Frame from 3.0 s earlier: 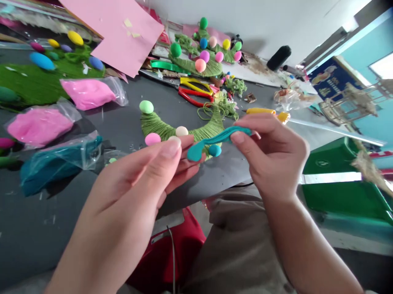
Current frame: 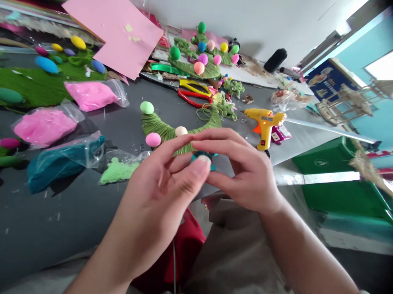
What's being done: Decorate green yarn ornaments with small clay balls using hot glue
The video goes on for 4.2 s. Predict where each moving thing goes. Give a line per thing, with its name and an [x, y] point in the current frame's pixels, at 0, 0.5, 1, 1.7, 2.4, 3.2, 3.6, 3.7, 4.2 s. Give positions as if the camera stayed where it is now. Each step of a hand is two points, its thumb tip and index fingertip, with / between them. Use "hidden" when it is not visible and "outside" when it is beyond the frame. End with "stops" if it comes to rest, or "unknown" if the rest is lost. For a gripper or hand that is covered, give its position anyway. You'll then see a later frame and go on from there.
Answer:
teal clay piece: [205, 158] [211, 152] [214, 149] [211, 159] [214, 152] [213, 156] [213, 154] [212, 154] [206, 155]
left hand: [206, 157]/[200, 136] [213, 167]/[199, 143] [210, 178]/[194, 134] [127, 126]/[190, 121] [99, 122]/[197, 126] [218, 163]/[215, 150] [218, 158]/[212, 151] [211, 153]/[209, 150] [211, 154]/[205, 155]
right hand: [203, 168]/[195, 151] [221, 146]/[223, 136] [215, 149]/[212, 142] [206, 165]/[207, 157] [210, 155]/[209, 148] [210, 156]/[210, 151] [215, 155]/[209, 150] [209, 155]/[207, 141] [205, 159]/[197, 146]

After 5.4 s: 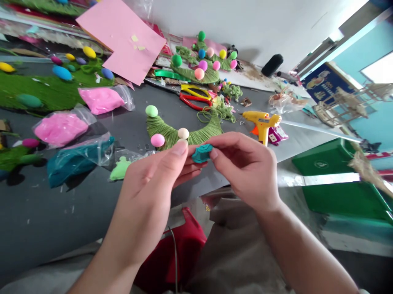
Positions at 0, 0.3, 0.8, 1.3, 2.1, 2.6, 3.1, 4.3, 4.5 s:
teal clay piece: [202, 153] [203, 151] [204, 154] [204, 151] [207, 150] [222, 135] [216, 139] [211, 149] [217, 142]
left hand: [190, 138]/[203, 147] [179, 132]/[198, 143] [189, 142]/[203, 150] [179, 133]/[197, 144] [186, 141]/[199, 145] [172, 131]/[196, 145] [163, 130]/[206, 141] [178, 134]/[214, 151] [172, 133]/[212, 150]
right hand: [211, 152]/[209, 145] [223, 142]/[212, 140] [214, 147]/[210, 142] [222, 138]/[210, 138] [188, 171]/[201, 142] [231, 132]/[218, 123] [216, 147]/[211, 132] [216, 151]/[209, 143] [220, 147]/[214, 139]

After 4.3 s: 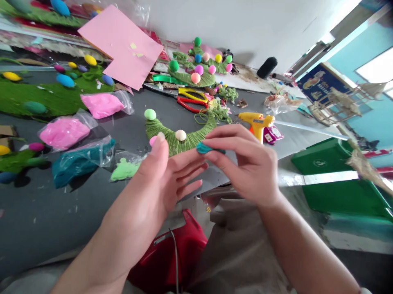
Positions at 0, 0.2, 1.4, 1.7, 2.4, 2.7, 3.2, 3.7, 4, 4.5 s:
teal clay piece: [205, 149] [210, 143] [209, 168] [216, 147] [218, 151] [212, 159] [221, 150] [214, 151] [206, 158] [205, 156]
left hand: [174, 136]/[209, 151] [168, 135]/[206, 150] [213, 166]/[196, 154] [198, 149]/[191, 145] [216, 166]/[204, 154] [227, 173]/[207, 145] [224, 169]/[200, 143] [217, 166]/[197, 138] [209, 158]/[195, 137] [195, 149]/[205, 149]
right hand: [210, 151]/[203, 143] [213, 147]/[208, 140] [203, 174]/[196, 165] [230, 141]/[236, 134] [228, 138]/[232, 132] [211, 158]/[208, 142] [225, 142]/[226, 128] [222, 141]/[225, 130] [200, 167]/[195, 150] [199, 165]/[200, 136]

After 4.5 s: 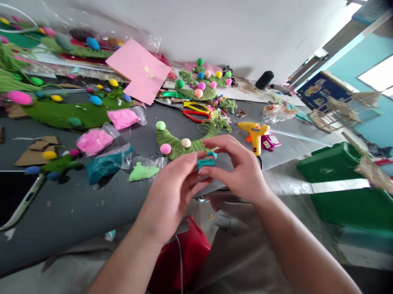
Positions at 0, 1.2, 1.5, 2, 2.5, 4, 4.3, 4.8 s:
teal clay piece: [207, 160] [119, 174] [86, 179] hidden hidden [129, 199] [128, 196] [127, 193]
plastic bag of pink clay: [96, 140] [94, 132] [107, 155] [125, 183] [133, 189] [156, 188] [157, 178] [156, 184]
left hand: [199, 154]/[207, 154] [99, 136]/[98, 132] [110, 162]/[118, 147] [123, 193]/[136, 168] [124, 196]/[141, 181] [165, 191]/[163, 169] [162, 183]/[155, 174] [159, 184]/[159, 168]
right hand: [202, 168]/[203, 144] [143, 132]/[145, 130] [133, 162]/[130, 145] [150, 179]/[153, 179] [164, 180]/[166, 182] [167, 188]/[165, 188] [173, 174]/[176, 179] [162, 191]/[163, 188]

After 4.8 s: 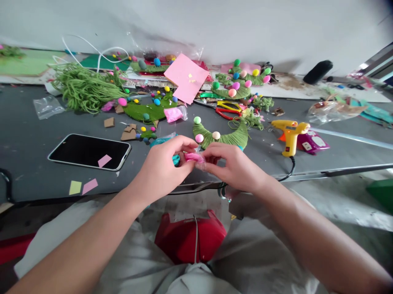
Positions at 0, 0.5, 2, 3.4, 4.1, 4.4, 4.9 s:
teal clay piece: [176, 160] hidden hidden hidden [166, 159] [193, 165] [199, 171]
plastic bag of pink clay: [194, 158] [193, 152] [195, 154] [175, 151] [159, 155] [152, 157] [152, 157]
small pink clay piece: hidden hidden [209, 158] [220, 142] [209, 159] [207, 160] [202, 162]
left hand: [196, 158]/[196, 148] [193, 158]/[195, 153] [203, 158]/[199, 152] [185, 155]/[172, 167] [180, 164]/[182, 148] [197, 154]/[198, 150] [208, 160]/[213, 156]
right hand: [197, 164]/[197, 164] [204, 152]/[204, 156] [199, 166]/[199, 158] [212, 143]/[217, 146] [196, 165]/[199, 166] [207, 154]/[194, 136] [195, 172]/[185, 141]

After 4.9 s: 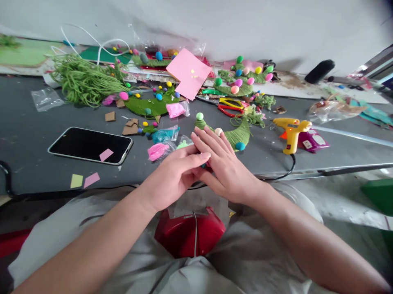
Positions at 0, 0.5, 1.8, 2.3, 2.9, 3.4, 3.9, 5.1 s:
teal clay piece: [204, 166] [202, 162] [205, 158] [204, 160] [209, 158] [215, 150] [213, 156] [210, 161]
left hand: [213, 154]/[218, 150] [212, 172]/[200, 149] [197, 163]/[195, 155] [214, 174]/[206, 150] [216, 175]/[208, 148] [209, 171]/[201, 152] [207, 165]/[203, 160] [220, 166]/[214, 158]
right hand: [198, 167]/[189, 136] [208, 171]/[195, 154] [211, 159]/[210, 155] [207, 167]/[196, 151] [208, 167]/[203, 145] [221, 153]/[220, 142] [216, 155]/[214, 152] [213, 161]/[205, 154]

